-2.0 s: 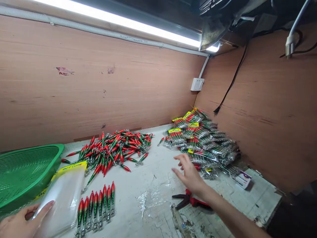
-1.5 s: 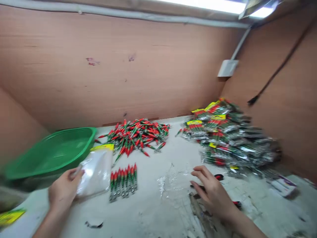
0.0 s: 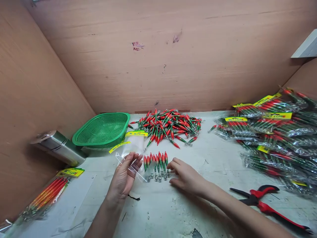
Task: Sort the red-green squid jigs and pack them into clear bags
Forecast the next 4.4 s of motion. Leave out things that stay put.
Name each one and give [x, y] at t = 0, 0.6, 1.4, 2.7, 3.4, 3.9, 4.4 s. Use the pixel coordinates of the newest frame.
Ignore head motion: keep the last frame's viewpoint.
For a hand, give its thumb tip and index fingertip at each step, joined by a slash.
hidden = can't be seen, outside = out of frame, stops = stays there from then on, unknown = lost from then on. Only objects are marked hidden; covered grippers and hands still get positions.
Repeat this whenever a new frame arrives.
clear plastic bag with yellow header: [128, 161] [134, 163] [144, 164] [141, 165] [135, 162] [138, 165] [140, 166]
red-green squid jig: [167, 163] [183, 160] [158, 174] [142, 169] [135, 164] [138, 167] [140, 168]
red-green squid jig: [163, 164] [163, 164] hidden hidden hidden hidden [167, 189]
left hand: [135, 155]/[134, 154] [142, 157]/[143, 158] [154, 165]/[157, 161] [151, 164]/[159, 162] [135, 158]/[143, 148] [143, 162]/[148, 154] [145, 162]/[152, 156]
right hand: [173, 177]/[170, 172] [185, 173]/[179, 171] [175, 192]/[164, 193] [165, 191]/[154, 186] [169, 176]/[167, 177] unknown

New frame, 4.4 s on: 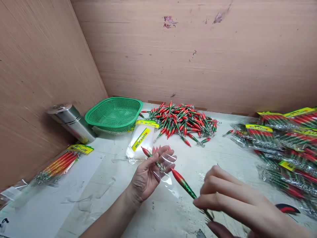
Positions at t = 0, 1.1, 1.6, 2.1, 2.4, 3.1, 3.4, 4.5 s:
clear plastic bag with yellow header: [153, 156] [157, 159] [144, 150] [150, 155] [156, 156] [144, 153] [144, 152] [154, 158]
red-green squid jig: [151, 157] [155, 162] [140, 151] [147, 158] [151, 160] [139, 154] [139, 154] [149, 161]
red-green squid jig: [187, 187] [160, 162] [143, 149] [151, 155] [156, 158] [143, 151] [143, 150] [152, 158]
red-green squid jig: hidden hidden [169, 154] [189, 186] [170, 161] [146, 147] [146, 147] [157, 155]
red-green squid jig: [167, 159] [167, 159] [167, 159] [167, 159] [167, 159] [167, 159] [168, 157] [175, 163]
left hand: [159, 153]/[166, 148] [167, 157]/[172, 150] [143, 144]/[150, 137] [153, 148]/[162, 143] [159, 152]/[169, 150] [146, 144]/[151, 137] [148, 145]/[151, 137] [159, 152]/[163, 145]
right hand: [202, 208]/[192, 209] [184, 178]/[175, 175] [173, 169]/[170, 166] [222, 227]/[213, 216] [188, 181]/[179, 175] [179, 164]/[177, 163] [173, 170]/[171, 169] [188, 182]/[182, 178]

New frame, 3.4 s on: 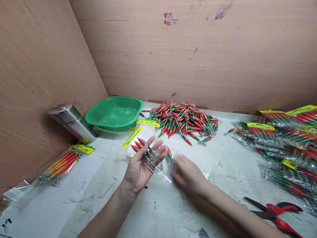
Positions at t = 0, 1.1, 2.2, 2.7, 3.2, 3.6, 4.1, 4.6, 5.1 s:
clear plastic bag with yellow header: [146, 151] [156, 157] [143, 150] [149, 153] [158, 158] [159, 158] [159, 158] [162, 161] [184, 178]
red-green squid jig: [141, 153] [150, 160] [138, 154] [143, 155] [151, 161] [152, 162] [151, 162] [155, 165] [176, 176]
red-green squid jig: [144, 150] [154, 157] [141, 150] [147, 153] [156, 158] [157, 160] [156, 159] [160, 162] [180, 176]
red-green squid jig: [147, 147] [158, 154] [144, 147] [151, 149] [159, 155] [161, 156] [160, 156] [163, 159] [184, 175]
red-green squid jig: [169, 156] [177, 163] [147, 143] [154, 145] [162, 152] [164, 153] [163, 153] [167, 156] [188, 174]
red-green squid jig: [165, 163] [165, 163] [165, 163] [206, 156] [178, 158] [175, 157] [172, 155] [173, 155] [198, 176]
left hand: [149, 145]/[152, 137] [160, 152]/[165, 145] [146, 144]/[150, 138] [152, 147]/[157, 141] [161, 153]/[165, 146] [164, 155]/[166, 148] [163, 154]/[164, 146] [167, 157]/[171, 150] [192, 182]/[195, 184]
right hand: [175, 169]/[172, 168] [190, 182]/[184, 178] [174, 177]/[173, 174] [222, 178]/[217, 167] [196, 181]/[190, 179] [196, 177]/[188, 176] [193, 176]/[185, 177] [192, 170]/[190, 178] [205, 200]/[205, 209]

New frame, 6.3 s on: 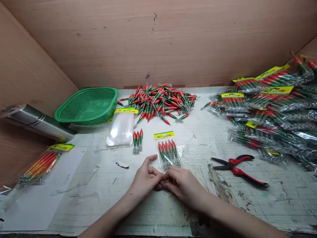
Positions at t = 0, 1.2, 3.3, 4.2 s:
clear plastic bag with yellow header: [168, 152] [168, 154] [237, 87] [237, 87]
left hand: [167, 174]/[157, 158] [158, 177]/[163, 182] [146, 129]/[145, 121] [153, 105]/[148, 104]
right hand: [165, 182]/[166, 185] [189, 178]/[183, 182] [242, 95]/[244, 93] [170, 110]/[171, 108]

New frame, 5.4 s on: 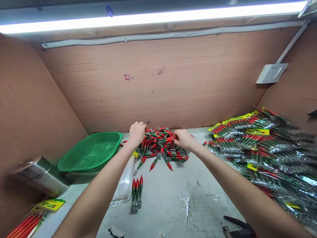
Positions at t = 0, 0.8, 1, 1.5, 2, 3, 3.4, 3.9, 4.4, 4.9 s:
red-green squid jig: hidden [132, 134] [129, 138] [132, 137] [160, 195] outside [174, 235] [169, 218] [171, 220] [171, 222]
red-green squid jig: hidden [198, 135] [198, 135] [191, 138] [175, 193] [184, 209] [192, 186] [187, 215] [184, 222] [182, 220]
red-green squid jig: hidden hidden hidden [187, 146] [180, 200] [187, 218] [193, 201] [196, 222] [194, 225] [193, 225]
left hand: [148, 130]/[147, 128] [129, 136]/[132, 135] [127, 138]/[130, 138] [135, 139]/[134, 136] [165, 193]/[160, 189] [171, 208]/[175, 207] outside/[176, 230] [171, 208]/[173, 204] [172, 210]/[175, 203] [173, 212]/[175, 205]
right hand: [171, 138]/[172, 135] [195, 134]/[195, 134] [195, 133]/[196, 133] [188, 141]/[189, 139] [185, 183]/[184, 180] [187, 205]/[185, 205] [194, 187]/[193, 184] [183, 206]/[189, 213] [178, 213]/[190, 220] [175, 211]/[188, 220]

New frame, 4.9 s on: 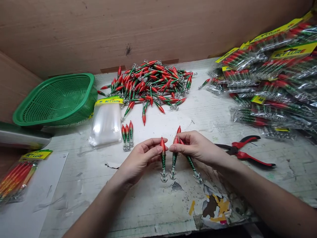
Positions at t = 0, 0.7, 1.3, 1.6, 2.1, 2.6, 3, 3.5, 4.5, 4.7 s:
red-green squid jig: [163, 156] [164, 158] [157, 153] [157, 151] [137, 133] [133, 135] stops
red-green squid jig: [175, 153] [174, 156] [174, 155] [174, 154] [175, 156] [156, 165] [109, 127] [143, 153] [150, 146] [147, 146]
red-green squid jig: [190, 160] [191, 162] [193, 161] [192, 161] [194, 162] [175, 168] [144, 136] [141, 130] stops
red and black pliers: [235, 150] [235, 150] [235, 150] [235, 150] [235, 150] [235, 150] [235, 150] [235, 150] [177, 167] [172, 165]
left hand: [165, 148]/[167, 142] [166, 148]/[169, 144] [159, 144]/[161, 139] [157, 142]/[157, 136] [151, 133]/[149, 126] [157, 171]/[157, 149] [114, 129]/[114, 121] [150, 151]/[152, 149] [154, 152]/[154, 141] [152, 151]/[149, 141]
right hand: [168, 148]/[180, 152] [169, 148]/[172, 153] [169, 148]/[176, 153] [169, 148]/[175, 153] [170, 148]/[177, 152] [146, 166]/[161, 164] [129, 124]/[137, 123] [232, 163]/[236, 151] [173, 175]/[174, 179] [167, 173]/[168, 176]

